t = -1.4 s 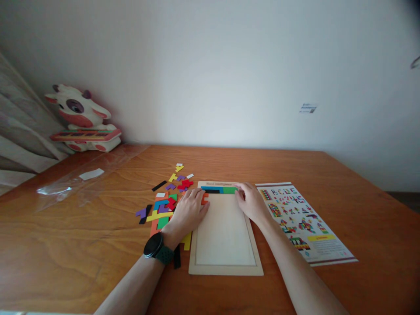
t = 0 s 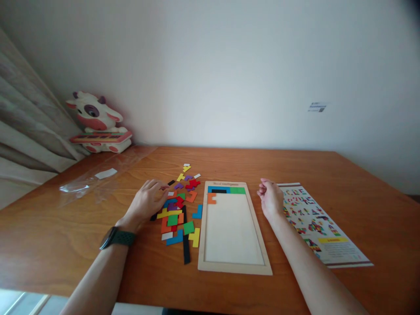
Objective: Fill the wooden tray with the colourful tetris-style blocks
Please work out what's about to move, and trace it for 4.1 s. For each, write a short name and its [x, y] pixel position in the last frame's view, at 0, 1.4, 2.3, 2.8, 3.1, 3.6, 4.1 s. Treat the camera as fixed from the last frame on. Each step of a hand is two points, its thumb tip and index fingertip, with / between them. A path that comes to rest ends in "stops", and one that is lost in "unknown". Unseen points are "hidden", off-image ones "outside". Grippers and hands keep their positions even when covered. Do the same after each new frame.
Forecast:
green square block: [234, 190] [234, 190] [234, 190] [235, 191] [234, 196] [231, 199] [230, 198]
left hand: [168, 192]/[169, 190] [192, 204]/[195, 195] [192, 201]/[194, 191] [216, 195]/[219, 196] stops
right hand: [262, 182]/[262, 181] [260, 182]/[259, 180] [236, 195]/[231, 184] [232, 198]/[231, 192] [234, 199]/[231, 198] [230, 205]/[228, 197] [231, 201]/[226, 196]

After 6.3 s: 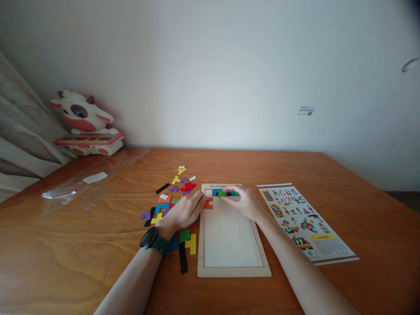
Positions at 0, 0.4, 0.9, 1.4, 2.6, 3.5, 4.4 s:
green square block: [222, 193] [208, 192] stops
left hand: [205, 199]/[205, 204] [201, 194]/[199, 201] [203, 195]/[202, 202] [209, 206]/[213, 208] [212, 210]/[219, 205] [212, 210]/[217, 202] [212, 211]/[216, 200]
right hand: [223, 197]/[222, 191] [207, 196]/[204, 193] [211, 196]/[208, 196] [229, 194]/[223, 191] [238, 199]/[233, 198] [242, 203]/[240, 203] [225, 204]/[221, 197]

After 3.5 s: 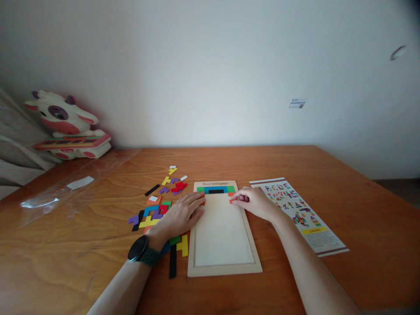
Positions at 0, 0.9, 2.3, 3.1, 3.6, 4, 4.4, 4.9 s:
red Z-shaped block: [180, 185] [180, 185] [198, 198] [213, 198] [209, 199] stops
left hand: [202, 211]/[208, 201] [203, 211]/[207, 200] [197, 194]/[191, 187] [197, 200]/[200, 197] [202, 205]/[205, 200] [202, 206]/[207, 200] [201, 206]/[206, 202] [199, 202]/[201, 199]
right hand: [233, 201]/[232, 201] [216, 204]/[212, 196] [216, 203]/[212, 194] [212, 203]/[213, 197] [208, 204]/[207, 199] [211, 203]/[208, 200] [211, 204]/[206, 203] [219, 195]/[214, 189]

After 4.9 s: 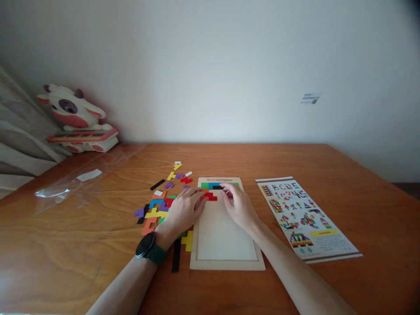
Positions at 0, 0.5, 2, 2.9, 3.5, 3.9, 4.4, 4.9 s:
red Z-shaped block: [169, 202] hidden hidden [181, 203] [185, 199] [211, 200] [219, 201] [220, 201]
left hand: [203, 198]/[206, 195] [181, 193]/[176, 185] [192, 200]/[187, 201] [183, 211]/[183, 203] [188, 202]/[188, 197] [206, 204]/[207, 201] [212, 199]/[211, 196] [217, 202]/[217, 194]
right hand: [223, 192]/[219, 186] [231, 188]/[229, 182] [238, 184]/[236, 182] [237, 184]/[235, 183] [236, 186]/[233, 184] [217, 206]/[212, 194] [216, 205]/[214, 195] [218, 201]/[217, 199]

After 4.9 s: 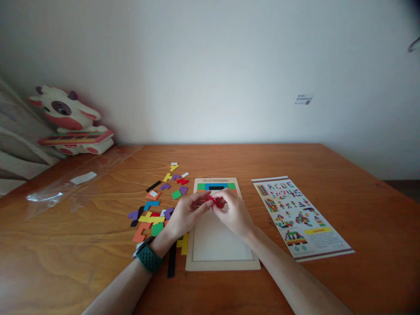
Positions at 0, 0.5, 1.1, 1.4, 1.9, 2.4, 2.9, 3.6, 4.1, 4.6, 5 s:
red Z-shaped block: [216, 201] [214, 199] [213, 199] [225, 195] [225, 197] stops
left hand: [212, 203]/[214, 195] [217, 209]/[219, 197] [211, 201]/[212, 196] [209, 204]/[212, 197] [210, 212]/[214, 202] [210, 212]/[213, 202] [210, 213]/[214, 201] [210, 212]/[213, 201] [208, 209]/[210, 199] [165, 173]/[168, 174] [174, 178]/[171, 175]
right hand: [214, 202]/[213, 200] [216, 206]/[213, 200] [211, 206]/[207, 195] [222, 199]/[220, 191] [220, 201]/[221, 193] [221, 200]/[223, 194] [221, 198]/[225, 194] [223, 197]/[227, 194] [227, 190]/[228, 192] [246, 174]/[242, 179] [247, 174]/[244, 179]

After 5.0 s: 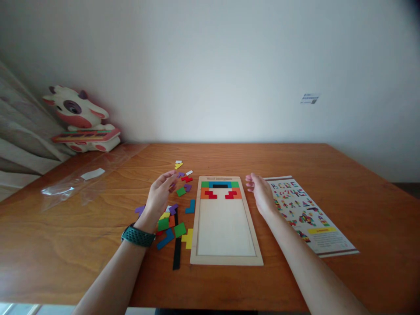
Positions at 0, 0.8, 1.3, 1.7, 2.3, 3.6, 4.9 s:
purple block: [173, 209] [173, 209] [173, 209] [176, 211] [201, 200] [213, 191] [213, 191]
left hand: [179, 175]/[176, 173] [179, 176]/[181, 176] [183, 207]/[178, 202] [185, 213]/[180, 209] [203, 197]/[199, 201] [213, 211]/[216, 198] [183, 184]/[184, 180]
right hand: [251, 172]/[247, 178] [251, 174]/[248, 178] [249, 174]/[247, 178] [248, 174]/[247, 178] [225, 187]/[224, 190] [216, 192]/[210, 190] [238, 181]/[236, 180]

